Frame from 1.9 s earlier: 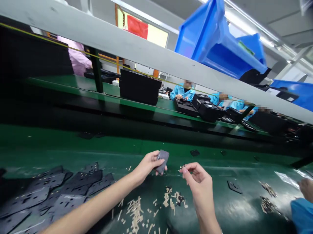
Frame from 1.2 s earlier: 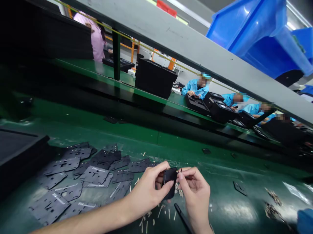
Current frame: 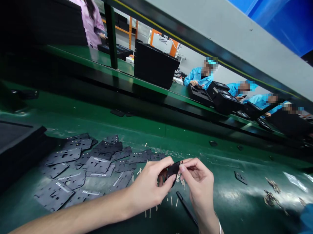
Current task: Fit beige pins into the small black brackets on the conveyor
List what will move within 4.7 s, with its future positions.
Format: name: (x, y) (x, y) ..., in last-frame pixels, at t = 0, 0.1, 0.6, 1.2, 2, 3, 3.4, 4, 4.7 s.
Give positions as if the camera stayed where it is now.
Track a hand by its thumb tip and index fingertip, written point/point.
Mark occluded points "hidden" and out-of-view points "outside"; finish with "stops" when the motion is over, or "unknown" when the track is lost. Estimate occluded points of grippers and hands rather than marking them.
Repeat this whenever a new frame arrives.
small black bracket: (170, 172) (171, 170) (179, 168) (184, 176) (177, 166) (177, 155) (178, 131) (180, 133) (180, 133)
left hand: (176, 175)/(171, 180) (175, 173)/(171, 180) (177, 168)/(173, 168) (183, 175)/(175, 171) (172, 170)/(179, 157) (177, 162)/(177, 147) (176, 129)/(175, 129) (164, 161)/(167, 161) (166, 156)/(160, 169)
right hand: (180, 166)/(181, 169) (180, 165)/(181, 169) (180, 161)/(178, 157) (182, 164)/(184, 168) (178, 172)/(181, 173) (181, 162)/(181, 163) (188, 161)/(186, 163) (178, 179)/(173, 182) (165, 160)/(163, 162)

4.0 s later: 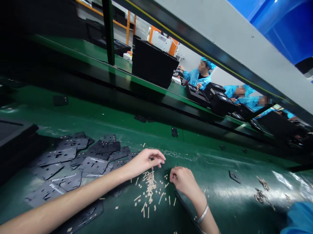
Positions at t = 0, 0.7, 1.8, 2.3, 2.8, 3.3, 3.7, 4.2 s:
left hand: (163, 161)/(166, 161) (165, 157)/(159, 169) (161, 162)/(167, 165) (166, 159)/(168, 166) (166, 162)/(162, 169) (163, 163)/(167, 169) (164, 162)/(167, 171) (164, 163)/(166, 174)
right hand: (175, 179)/(171, 181) (164, 160)/(163, 162) (168, 165)/(163, 163) (173, 162)/(169, 162) (169, 164)/(168, 166) (167, 167)/(166, 168) stops

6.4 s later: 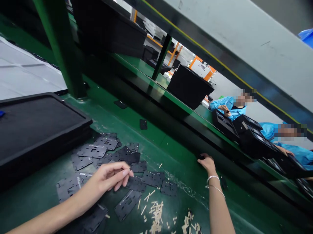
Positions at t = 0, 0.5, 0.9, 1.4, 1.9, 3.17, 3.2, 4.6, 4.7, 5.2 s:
small black bracket: (143, 124) (143, 124) (143, 124) (143, 124) hidden hidden hidden outside outside outside
pair of small black brackets: (204, 157) (207, 203) outside stops
small pin with beige backing: hidden hidden (169, 233) outside outside (204, 226) (203, 226) (202, 224) stops
left hand: (130, 171)/(132, 178) (141, 193)/(140, 203) outside (171, 207)/(167, 213) (160, 134)/(160, 131) outside outside outside outside outside
right hand: (200, 156)/(201, 154) (205, 203)/(204, 189) outside/(169, 233) (179, 227)/outside outside outside outside (201, 230)/outside (202, 230)/outside (203, 228)/(201, 229)

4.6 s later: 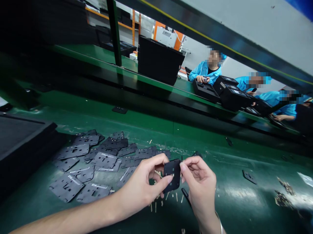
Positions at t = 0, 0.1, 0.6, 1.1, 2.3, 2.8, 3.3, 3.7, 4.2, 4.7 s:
small black bracket: (172, 175) (173, 175) (173, 176) (176, 176) (165, 165) (169, 164) (178, 142) (184, 128) stops
left hand: (175, 176)/(171, 176) (175, 176)/(171, 176) (176, 177)/(172, 176) (177, 173)/(171, 169) (169, 169)/(172, 151) (164, 163)/(175, 151) (165, 130)/(171, 118) (165, 159)/(171, 154) (168, 169)/(173, 168) (196, 178)/(195, 181)
right hand: (181, 164)/(182, 167) (182, 163)/(182, 167) (181, 162)/(182, 163) (182, 163)/(183, 166) (179, 168)/(179, 170) (179, 162)/(179, 164) (191, 166)/(187, 170) (192, 181)/(190, 180) (199, 177)/(196, 180) (196, 176)/(196, 180)

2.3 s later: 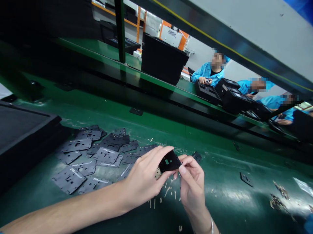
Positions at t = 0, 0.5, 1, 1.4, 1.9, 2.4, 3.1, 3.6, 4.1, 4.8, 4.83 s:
small black bracket: (170, 162) (172, 161) (181, 142) (188, 128) stops
small pin with beige backing: hidden hidden hidden hidden (193, 176) (193, 176) (187, 178) hidden hidden (169, 155) (169, 155)
left hand: (170, 167)/(175, 149) (165, 161)/(177, 150) (166, 129)/(173, 118) (166, 157)/(171, 153) (168, 167)/(174, 166) (194, 177)/(194, 180) (190, 173)/(186, 175) (189, 172)/(189, 176) (174, 161)/(177, 162) (172, 156)/(168, 163) (172, 157)/(169, 164)
right hand: (181, 167)/(180, 168) (180, 160)/(180, 163) (190, 165)/(186, 169) (190, 180)/(188, 180) (197, 176)/(194, 180) (195, 175)/(195, 179) (191, 179)/(189, 181) (186, 174)/(185, 176) (188, 169)/(185, 172) (171, 155)/(170, 159) (172, 156)/(171, 159)

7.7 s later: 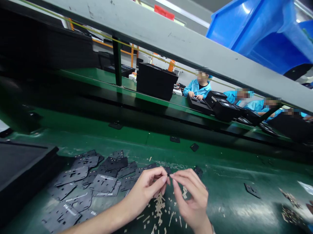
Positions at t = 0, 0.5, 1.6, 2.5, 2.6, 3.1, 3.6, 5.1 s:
small black bracket: (175, 139) (175, 139) (186, 142) (178, 202) (177, 200) (176, 200) (177, 198) (175, 183)
small pin with beige backing: (169, 175) (168, 181) (224, 167) (183, 181) (183, 181) (181, 181) (181, 180) hidden
left hand: (170, 176)/(168, 187) (171, 182)/(166, 193) (189, 138)/(188, 143) (180, 195)/(170, 195) (179, 193)/(170, 194) (178, 194)/(169, 197) (177, 195)/(171, 201) (172, 190)/(174, 169)
right hand: (176, 182)/(170, 179) (171, 181)/(171, 184) (226, 170)/(225, 174) (183, 185)/(183, 190) (182, 185)/(182, 191) (181, 183)/(182, 188) (181, 182)/(181, 188) (180, 186)/(181, 189)

